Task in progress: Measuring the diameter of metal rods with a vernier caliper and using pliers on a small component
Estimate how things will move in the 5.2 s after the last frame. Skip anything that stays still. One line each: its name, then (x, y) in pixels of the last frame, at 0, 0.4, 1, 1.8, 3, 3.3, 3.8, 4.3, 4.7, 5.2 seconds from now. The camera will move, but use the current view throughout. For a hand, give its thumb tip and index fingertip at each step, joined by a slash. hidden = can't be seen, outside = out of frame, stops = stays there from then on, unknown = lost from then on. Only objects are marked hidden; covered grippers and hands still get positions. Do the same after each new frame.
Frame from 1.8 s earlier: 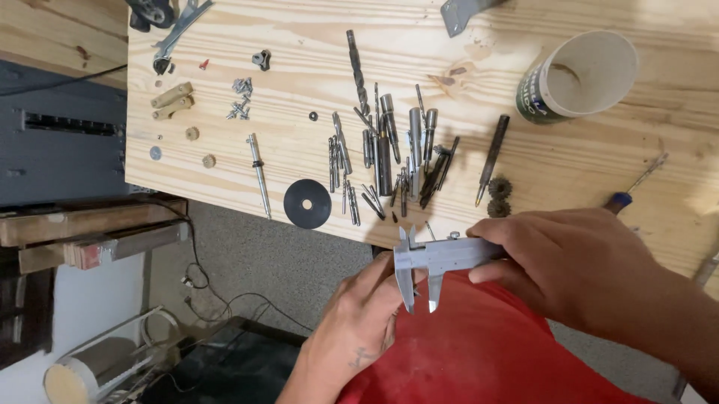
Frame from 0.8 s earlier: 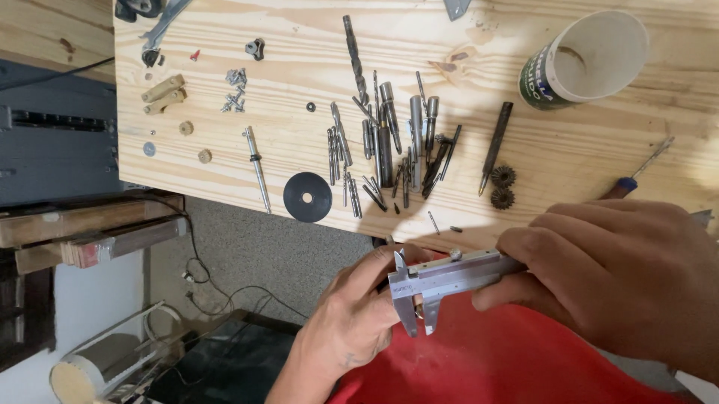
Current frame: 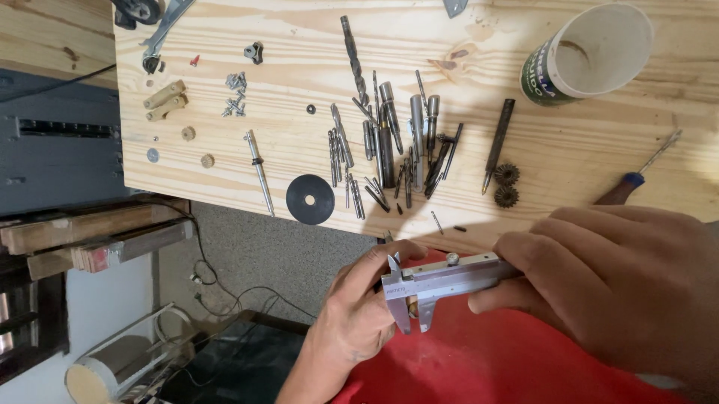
steel vernier caliper: (438, 281) (436, 282) (437, 281) (436, 279) (436, 277) (462, 234) (522, 207) (515, 258) (494, 277) (447, 324)
brass-tipped metal rod: (412, 305) (410, 305) (411, 306) (409, 306) (411, 303) (397, 238) (387, 209) (408, 122) hidden hidden
thin dark drill bit: hidden hidden hidden hidden hidden hidden hidden hidden (392, 127) (367, 218)
left hand: (413, 291)/(419, 293) (416, 294)/(419, 294) (415, 291)/(414, 292) (415, 288)/(410, 288) (418, 288)/(412, 288) (394, 236)/(399, 229) (392, 218)/(393, 220) (419, 132)/(416, 139) (396, 131)/(402, 139) (372, 222)/(379, 211)
right hand: (468, 298)/(510, 249) (470, 302)/(514, 252) (471, 300)/(522, 261) (475, 301)/(516, 260) (482, 304)/(510, 255) (494, 264)/(525, 221) (536, 239)/(567, 234) (532, 293)/(538, 248) (505, 311)/(520, 299) (448, 354)/(467, 348)

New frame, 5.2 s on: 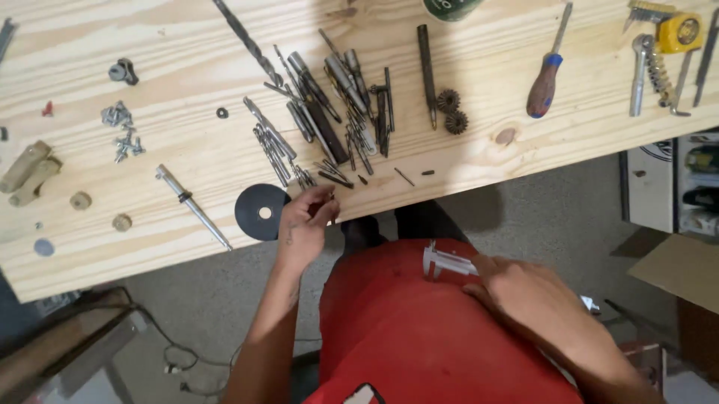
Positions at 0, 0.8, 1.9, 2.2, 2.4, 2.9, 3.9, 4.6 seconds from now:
steel vernier caliper: (453, 263) (489, 251) hidden hidden hidden hidden hidden hidden
thin dark drill bit: (327, 200) (380, 229) hidden hidden hidden hidden hidden hidden
left hand: (334, 201)/(335, 188) (373, 225)/(386, 208) unknown
right hand: (468, 289)/(481, 274) (501, 284)/(508, 258) unknown

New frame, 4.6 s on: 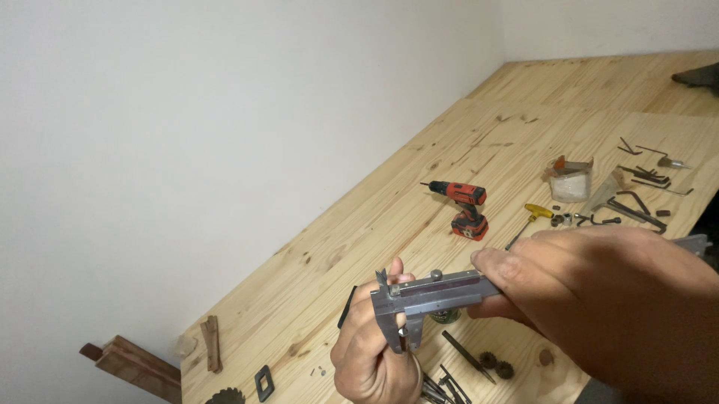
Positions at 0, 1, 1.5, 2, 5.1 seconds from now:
steel vernier caliper: (429, 294) (428, 298) (539, 304) outside outside
thin dark drill bit: (402, 331) (401, 335) (380, 383) outside hidden
left hand: (404, 315)/(408, 315) (403, 318)/(402, 321) (394, 388)/(386, 372) outside outside
right hand: (476, 306)/(509, 279) (474, 312)/(508, 289) (558, 318)/(569, 328) outside outside

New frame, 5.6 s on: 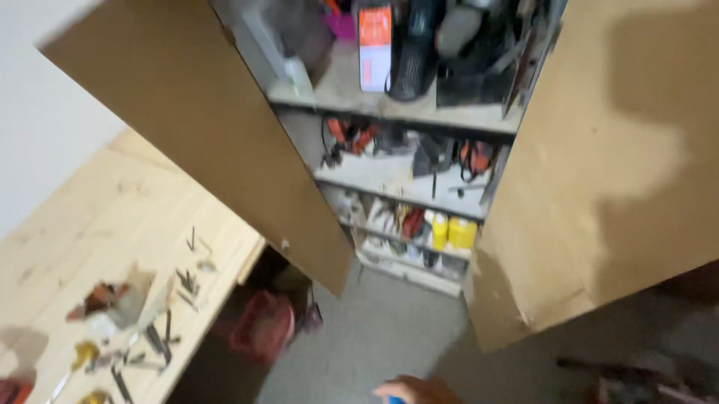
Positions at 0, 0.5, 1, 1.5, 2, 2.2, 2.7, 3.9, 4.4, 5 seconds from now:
steel vernier caliper: (488, 376) outside outside outside outside outside outside outside outside outside
blue plastic case cap: (466, 379) outside outside outside outside outside outside outside outside outside
right hand: outside/(374, 389) outside outside outside outside outside outside outside outside outside

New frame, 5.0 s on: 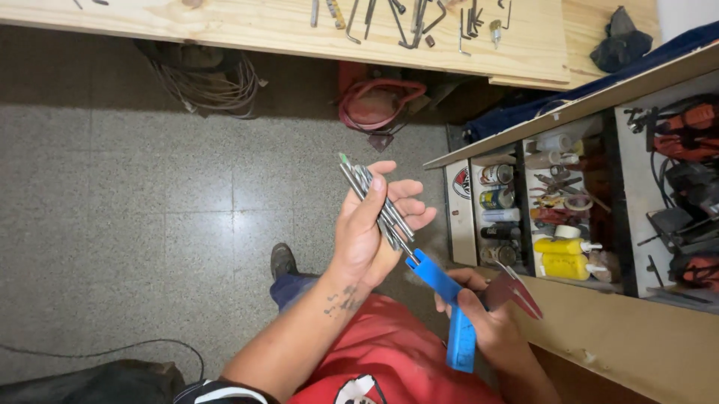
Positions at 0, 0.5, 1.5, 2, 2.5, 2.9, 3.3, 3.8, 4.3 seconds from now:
steel vernier caliper: (506, 292) (513, 301) (575, 308) (489, 301) outside outside (565, 381) (549, 345) (596, 339)
blue plastic case tube: (435, 277) (448, 291) (498, 274) (456, 265) (484, 286) (549, 353) (562, 340) (533, 336) (509, 333)
blue plastic case cap: (462, 338) (474, 349) (507, 348) (451, 336) (458, 391) outside outside (469, 402) (440, 399)
bunch of long drill bits: (377, 206) (370, 212) (420, 291) (417, 272) (447, 285) (509, 353) (518, 350) (504, 327) (475, 321)
left hand: (380, 181)/(392, 170) (384, 193)/(391, 171) (448, 316)/(477, 291) (442, 289)/(462, 267) (466, 304)/(487, 297) (522, 357)/(546, 374) (541, 368)/(542, 366) (518, 351)/(490, 366) (489, 347)/(506, 342)
right hand: (461, 289)/(440, 287) (469, 302)/(448, 302) (514, 307)/(507, 289) (447, 302)/(446, 288) outside/(452, 401) outside/(550, 368) (557, 355)/(555, 345) (542, 339)/(543, 340) (575, 323)/(573, 321)

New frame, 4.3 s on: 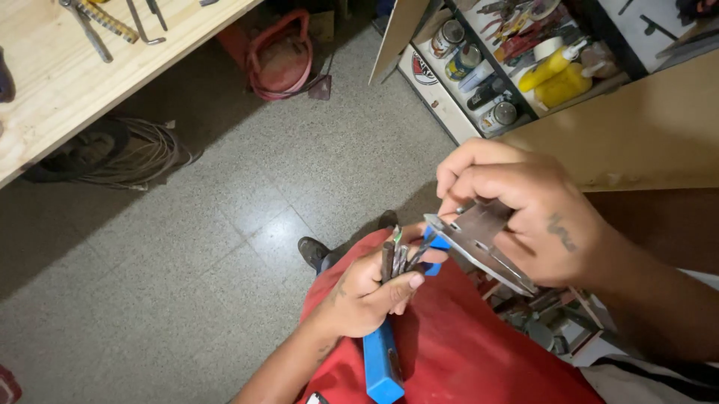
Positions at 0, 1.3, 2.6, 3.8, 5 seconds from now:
steel vernier caliper: (481, 228) (482, 257) (486, 264) (507, 242) (488, 236)
blue plastic case tube: (435, 249) (464, 291) (466, 294) (444, 290) (440, 285)
blue plastic case cap: (382, 361) (389, 345) (396, 337) (381, 338) (380, 336)
bunch of long drill bits: (394, 259) (400, 290) (401, 284) (379, 277) (376, 272)
single steel drill bit: (425, 247) (453, 318) (444, 316) (416, 306) (415, 303)
left hand: (417, 278)/(438, 259) (427, 305)/(448, 307) (430, 300)/(438, 308) (410, 300)/(415, 301) (407, 292)/(402, 304)
right hand: (449, 224)/(449, 222) (529, 266)/(491, 226) (513, 270)/(513, 220) (567, 365)/(528, 206) (526, 251)/(522, 198)

